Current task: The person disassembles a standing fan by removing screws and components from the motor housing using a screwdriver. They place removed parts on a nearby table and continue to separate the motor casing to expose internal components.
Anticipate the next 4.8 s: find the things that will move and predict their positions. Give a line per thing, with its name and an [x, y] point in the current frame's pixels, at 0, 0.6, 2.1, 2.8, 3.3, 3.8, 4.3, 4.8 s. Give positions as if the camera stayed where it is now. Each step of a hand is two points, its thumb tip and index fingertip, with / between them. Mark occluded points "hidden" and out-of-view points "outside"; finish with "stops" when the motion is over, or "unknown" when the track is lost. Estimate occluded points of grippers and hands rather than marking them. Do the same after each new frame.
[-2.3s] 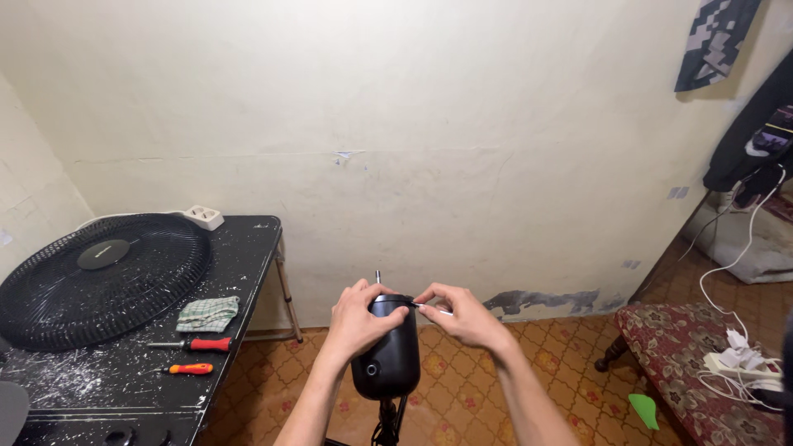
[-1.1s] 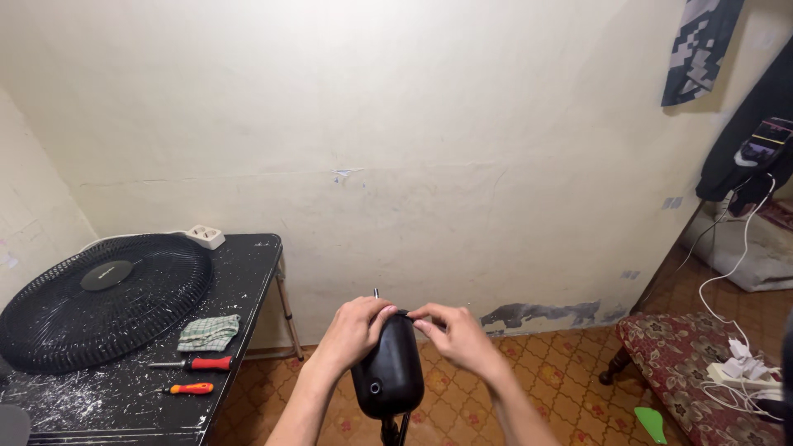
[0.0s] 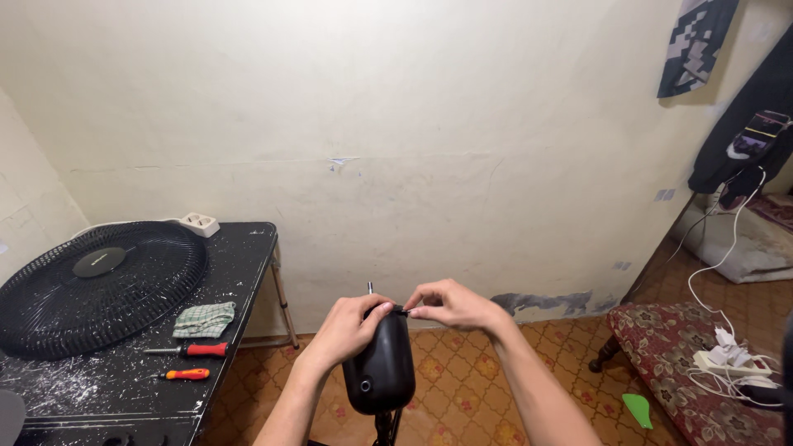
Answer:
black standing fan body with motor housing: [379, 367] [376, 365] [380, 372] [373, 383] [377, 370] [375, 374] [374, 348] [386, 317]
silver metal screwdriver shaft: [413, 313] [419, 327] [424, 313] [423, 337] [422, 337] [434, 327] [454, 336] [460, 360]
round black vented motor cover: [389, 308] [382, 308] [389, 314] [384, 321] [374, 319] [372, 322] [387, 301] [415, 303]
left hand: [388, 306]/[392, 303] [385, 299]/[389, 290] [391, 313]/[396, 300] [398, 327]/[383, 320] [330, 328]/[337, 307] [383, 386]/[377, 363] [398, 373]/[390, 356] [407, 353]/[405, 336]
right hand: [412, 312]/[407, 309] [412, 325]/[405, 314] [415, 317]/[406, 312] [412, 333]/[408, 324] [418, 339]/[416, 329] [438, 334]/[435, 323] [454, 341]/[449, 331] [458, 353]/[455, 343]

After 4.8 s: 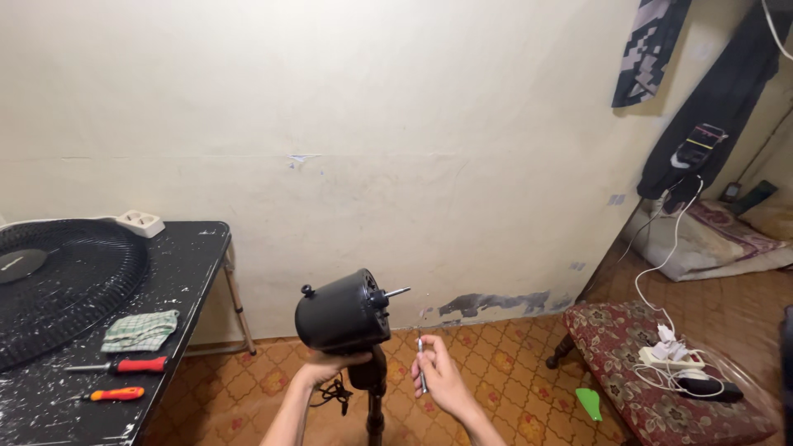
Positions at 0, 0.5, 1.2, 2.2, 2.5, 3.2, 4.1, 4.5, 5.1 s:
black standing fan body with motor housing: [346, 320] [332, 323] [335, 329] [333, 322] [343, 297] [358, 301] [361, 293] [371, 330] [378, 324]
silver metal screwdriver shaft: [421, 362] [387, 340] [394, 345] [426, 326] [436, 328] [435, 332] [441, 328] [420, 323] [402, 316]
round black vented motor cover: [377, 304] [364, 305] [358, 311] [363, 306] [362, 288] [359, 302] [334, 280] [345, 319] [354, 314]
left hand: [368, 356]/[366, 338] [346, 395]/[321, 390] [364, 351]/[341, 274] [376, 345]/[342, 349] [371, 335]/[348, 323] [368, 346]/[352, 324] [360, 348]/[351, 317] [358, 389]/[359, 339] [380, 340]/[322, 317]
right hand: [419, 355]/[416, 344] [368, 347]/[376, 319] [385, 346]/[383, 326] [427, 335]/[425, 320] [433, 336]/[431, 321] [434, 336]/[430, 322] [441, 332]/[436, 319] [423, 331]/[418, 317] [408, 323]/[400, 310]

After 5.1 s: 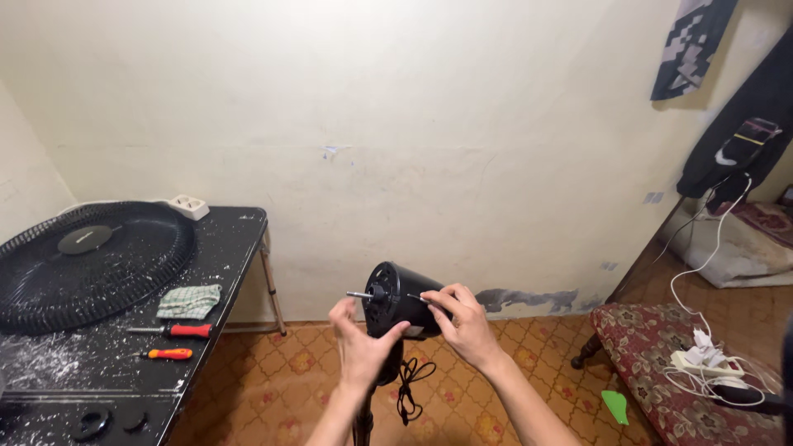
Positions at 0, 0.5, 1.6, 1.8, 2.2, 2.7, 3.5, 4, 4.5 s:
silver metal screwdriver shaft: [428, 301] [420, 301] [417, 301] [416, 308] [413, 311] [414, 312] [426, 342] [419, 326] [409, 333]
left hand: [405, 324]/[351, 299] [413, 305]/[388, 268] [418, 315]/[391, 271] [416, 316]/[392, 272] [419, 325]/[396, 275] [419, 327]/[389, 273] [382, 338]/[343, 279] [410, 330]/[380, 270] [391, 339]/[372, 296]
right hand: [432, 308]/[426, 295] [429, 307]/[418, 293] [433, 309]/[417, 295] [430, 318]/[418, 303] [431, 320]/[415, 304] [426, 321]/[418, 306] [439, 352]/[430, 335] [433, 339]/[422, 322] [422, 349]/[414, 329]

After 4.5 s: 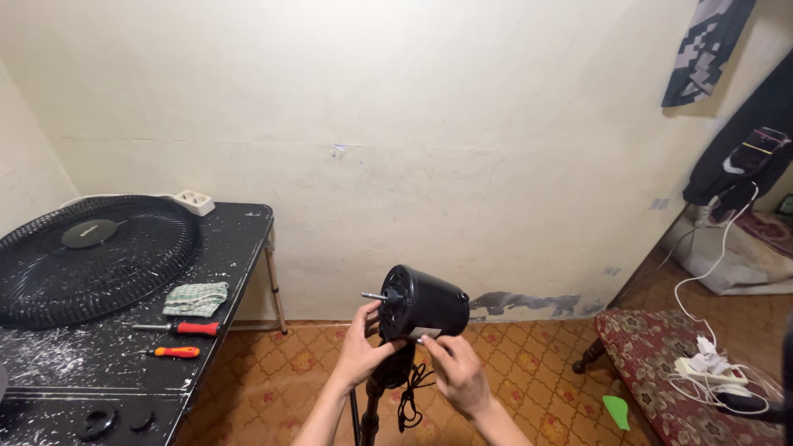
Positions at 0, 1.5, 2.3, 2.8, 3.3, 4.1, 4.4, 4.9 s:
black standing fan body with motor housing: [421, 312] [419, 321] [420, 324] [419, 324] [410, 287] [409, 283] [414, 284] [415, 300]
silver metal screwdriver shaft: [421, 339] [409, 356] [487, 326] [484, 315] [496, 317] [479, 340] stops
round black vented motor cover: [395, 301] [397, 312] [397, 314] [400, 314] [407, 281] [412, 283] [419, 283] [419, 299]
left hand: [402, 344]/[382, 300] [409, 347]/[381, 309] [414, 355]/[372, 300] [414, 380]/[400, 353] [423, 327]/[389, 322] [419, 333]/[397, 301] [421, 329]/[406, 306] [424, 353]/[405, 318]
right hand: [434, 355]/[427, 335] [417, 364]/[415, 357] [475, 320]/[479, 334] [471, 312]/[478, 325] [485, 314]/[483, 318] [483, 342]/[471, 345] [479, 346]/[466, 342] [475, 343]/[464, 333]

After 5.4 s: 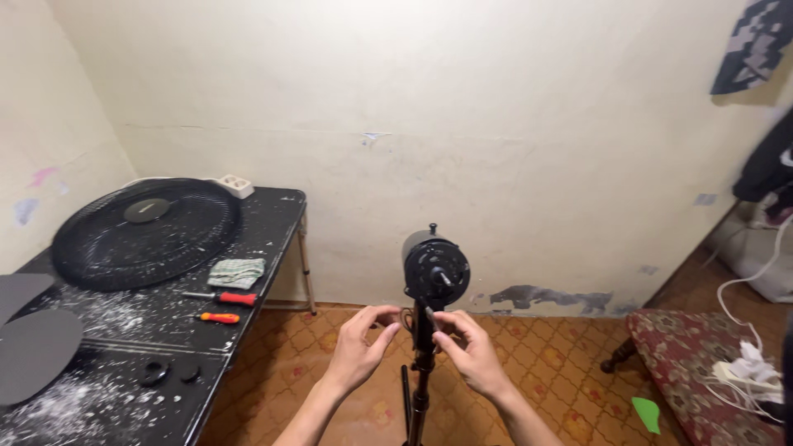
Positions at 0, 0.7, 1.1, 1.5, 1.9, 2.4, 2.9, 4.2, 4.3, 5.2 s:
silver metal screwdriver shaft: [434, 322] [282, 326] [223, 329] [213, 335] [210, 334] stops
round black vented motor cover: [437, 274] [437, 274] [437, 274] [437, 274] [437, 274] [437, 274] [437, 274] [441, 279] [443, 280] [444, 311]
left hand: [394, 328]/[393, 310] [260, 313]/[244, 301] [197, 321]/[189, 318] [189, 329]/[186, 333] [189, 329]/[186, 336] [195, 331]/[186, 324] [305, 291]/[300, 270] [411, 289]/[407, 270] [412, 290]/[407, 270] [394, 285]/[436, 268]
right hand: [437, 336]/[431, 319] [302, 339]/[303, 326] [252, 337]/[254, 330] [235, 338]/[238, 333] [231, 343]/[234, 334] [301, 374]/[288, 360] [519, 241]/[531, 262] [468, 294]/[471, 269] [467, 294]/[472, 268] [472, 322]/[476, 293]

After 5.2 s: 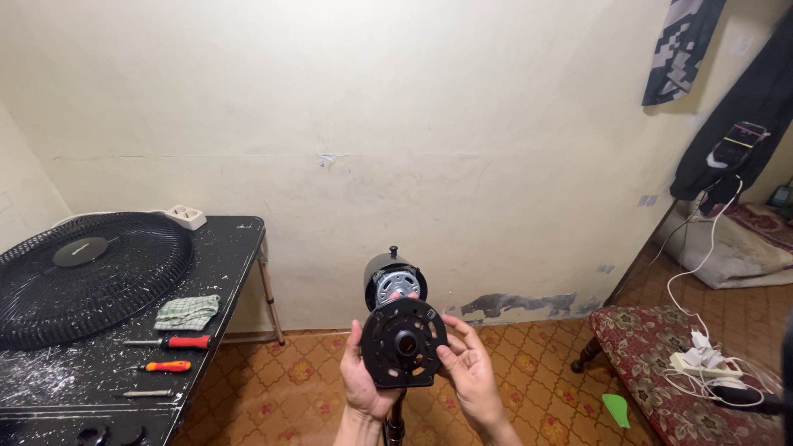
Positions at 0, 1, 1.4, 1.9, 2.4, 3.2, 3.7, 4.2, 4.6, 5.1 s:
round black vented motor cover: [404, 343] [411, 332] [399, 337] [384, 337] [396, 338] [411, 316] [374, 321] [246, 322] [146, 334] [82, 356]
left hand: [352, 319]/[396, 294] [369, 312]/[391, 279] [366, 312]/[384, 286] [353, 295]/[402, 272] [368, 292]/[424, 280] [378, 326]/[370, 285] [351, 349]/[330, 302] [233, 355]/[202, 317] [138, 367]/[103, 344] [76, 388]/[41, 378]
right hand: [439, 347]/[440, 315] [430, 371]/[439, 345] [438, 383]/[439, 363] [392, 391]/[380, 372] [393, 390]/[386, 372] [465, 341]/[448, 329] [432, 334]/[417, 323] [367, 356]/[359, 343] [380, 348]/[376, 343] [352, 359]/[349, 355]

